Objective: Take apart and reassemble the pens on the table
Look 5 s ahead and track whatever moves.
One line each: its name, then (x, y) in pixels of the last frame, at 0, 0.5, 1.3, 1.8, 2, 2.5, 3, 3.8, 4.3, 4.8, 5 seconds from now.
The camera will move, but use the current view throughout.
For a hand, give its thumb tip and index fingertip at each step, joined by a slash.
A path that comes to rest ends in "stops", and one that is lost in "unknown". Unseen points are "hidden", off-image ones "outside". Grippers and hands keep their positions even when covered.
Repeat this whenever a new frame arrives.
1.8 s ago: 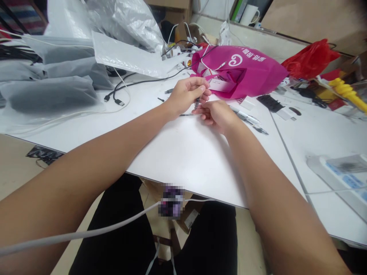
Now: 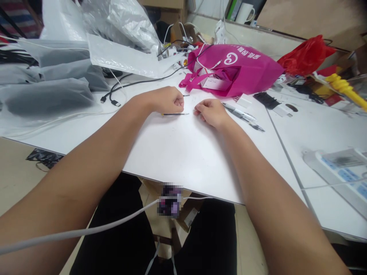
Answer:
clear pen barrel: hidden hidden hidden hidden hidden hidden hidden (201, 89) (201, 89) (170, 66) (157, 57)
thin black ink refill: (176, 114) (184, 115) (187, 110) (192, 102) (194, 101) (196, 98) (207, 90) (200, 86) (200, 86) (168, 57) (155, 46)
left hand: (179, 114)/(178, 112) (179, 119)/(179, 116) (185, 113)/(181, 113) (192, 102)/(188, 103) (193, 104)/(189, 104) (193, 104)/(188, 103) (200, 94)/(191, 103) (207, 89)/(200, 101) (211, 85)/(201, 99) (199, 80)/(189, 94) (167, 57)/(162, 76)
right hand: (197, 110)/(195, 111) (189, 116)/(186, 117) (188, 113)/(190, 113) (190, 101)/(195, 100) (192, 100)/(196, 102) (198, 95)/(200, 97) (209, 81)/(213, 89) (200, 80)/(208, 88) (199, 77)/(206, 87) (206, 73)/(204, 84) (196, 92)/(198, 96)

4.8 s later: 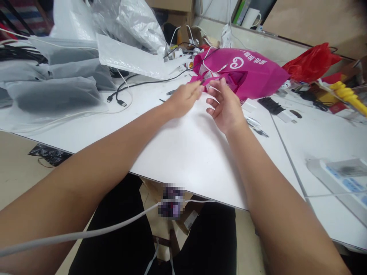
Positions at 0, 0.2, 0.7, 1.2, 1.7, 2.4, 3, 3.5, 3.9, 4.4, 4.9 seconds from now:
clear pen barrel: (179, 70) (166, 60) (175, 73) hidden hidden hidden hidden hidden hidden hidden hidden
thin black ink refill: (181, 65) (169, 54) (179, 68) (184, 70) (205, 89) (209, 92) (211, 93) stops
grey pen grip with tip: hidden (182, 103) (182, 103) (201, 98) (232, 91) (237, 87) (238, 85) (239, 82) (238, 83) (230, 86) (228, 86)
left hand: (207, 84)/(196, 98) (177, 61)/(170, 79) (178, 75)/(177, 84) (186, 75)/(186, 82) (203, 94)/(200, 100) (208, 97)/(204, 105) (207, 99)/(205, 107) (209, 99)/(206, 107) (210, 100)/(209, 107) stops
right hand: (214, 78)/(210, 88) (202, 96)/(204, 99) (184, 106)/(180, 105) (202, 98)/(204, 99) (246, 73)/(240, 87) (232, 77)/(230, 85) (235, 74)/(227, 82) (231, 74)/(222, 84) (229, 75)/(223, 82) (218, 82)/(220, 88) (221, 80)/(217, 87)

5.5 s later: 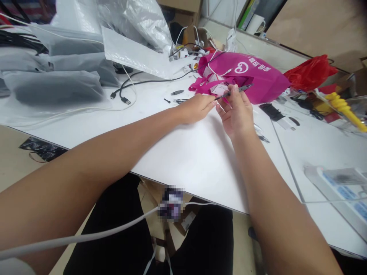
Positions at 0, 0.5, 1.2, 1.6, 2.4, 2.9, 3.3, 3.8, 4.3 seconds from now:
clear pen barrel: hidden hidden hidden hidden (213, 100) (214, 99) (211, 103) (207, 108) hidden
grey pen grip with tip: (240, 89) (240, 89) (245, 87) (240, 88) (229, 93) (225, 94) (227, 94) (222, 98) (220, 98)
right hand: (230, 84)/(227, 89) (232, 80)/(228, 89) (238, 78)/(230, 88) (231, 81)/(225, 90) (220, 87)/(218, 98) (218, 87)/(220, 104) (218, 86)/(223, 104) (223, 85)/(222, 100) (220, 86)/(220, 102)

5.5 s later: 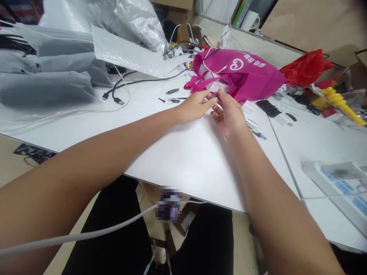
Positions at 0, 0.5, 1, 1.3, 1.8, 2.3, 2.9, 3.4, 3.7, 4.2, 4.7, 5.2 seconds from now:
clear pen barrel: hidden hidden hidden hidden (211, 103) (219, 109) (218, 116) (215, 126) (216, 127) (229, 107) (235, 115) (250, 122)
grey pen grip with tip: (217, 94) (218, 95) (213, 100) (213, 100) (213, 100) (224, 106) (219, 107) (216, 104) (217, 105) (223, 99) (227, 111) (220, 111)
left hand: (221, 99)/(213, 106) (216, 99)/(208, 109) (212, 103)/(207, 111) (212, 103)/(206, 112) (210, 104)/(205, 113) (221, 115)/(219, 112) (222, 132)/(216, 122) (219, 140)/(212, 135) (218, 140)/(213, 134) (189, 88)/(187, 84) (176, 99)/(177, 94) (174, 100)/(175, 99)
right hand: (219, 80)/(216, 96) (217, 79)/(220, 99) (212, 84)/(215, 103) (210, 86)/(213, 104) (210, 86)/(215, 105) (228, 99)/(224, 104) (219, 98)/(216, 108) (209, 99)/(209, 112) (210, 96)/(211, 111) (222, 99)/(217, 104) (230, 117)/(227, 108) (218, 114)/(217, 106)

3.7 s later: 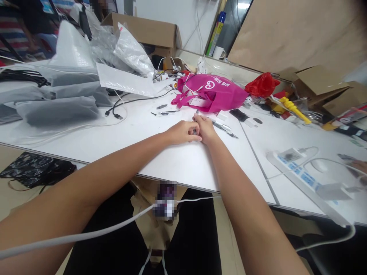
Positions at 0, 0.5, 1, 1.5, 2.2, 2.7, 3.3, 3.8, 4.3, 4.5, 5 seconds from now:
clear pen barrel: (195, 130) (204, 116) (212, 121) (223, 126) stops
grey pen grip with tip: (197, 115) (202, 110) (207, 119) (202, 120) (202, 120) hidden hidden hidden hidden hidden hidden
clear pen barrel with black clip: (164, 114) (163, 112) (162, 110) (161, 110) (160, 107) (156, 98) hidden hidden hidden hidden hidden
left hand: (200, 141)/(196, 137) (174, 104)/(172, 101) (165, 113)/(166, 109) (164, 113)/(164, 113) (163, 110)/(162, 110) (161, 97)/(159, 99) (160, 88)/(150, 103) (156, 91)/(150, 104) (156, 88)/(150, 105) (155, 92)/(150, 105) (156, 93)/(150, 105)
right hand: (190, 108)/(193, 120) (200, 110)/(198, 115) (210, 124)/(207, 117) (200, 122)/(199, 116) (199, 122)/(197, 117) (199, 119)/(194, 117) stops

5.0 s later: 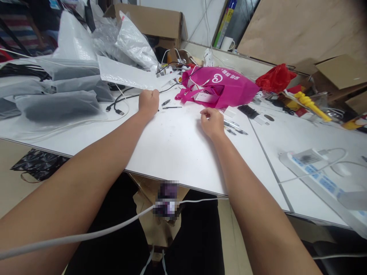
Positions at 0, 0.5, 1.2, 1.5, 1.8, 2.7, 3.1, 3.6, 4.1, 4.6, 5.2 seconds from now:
left hand: (159, 87)/(153, 100) (160, 82)/(157, 101) (163, 80)/(162, 95) (160, 78)/(161, 96) (158, 76)/(156, 94) unknown

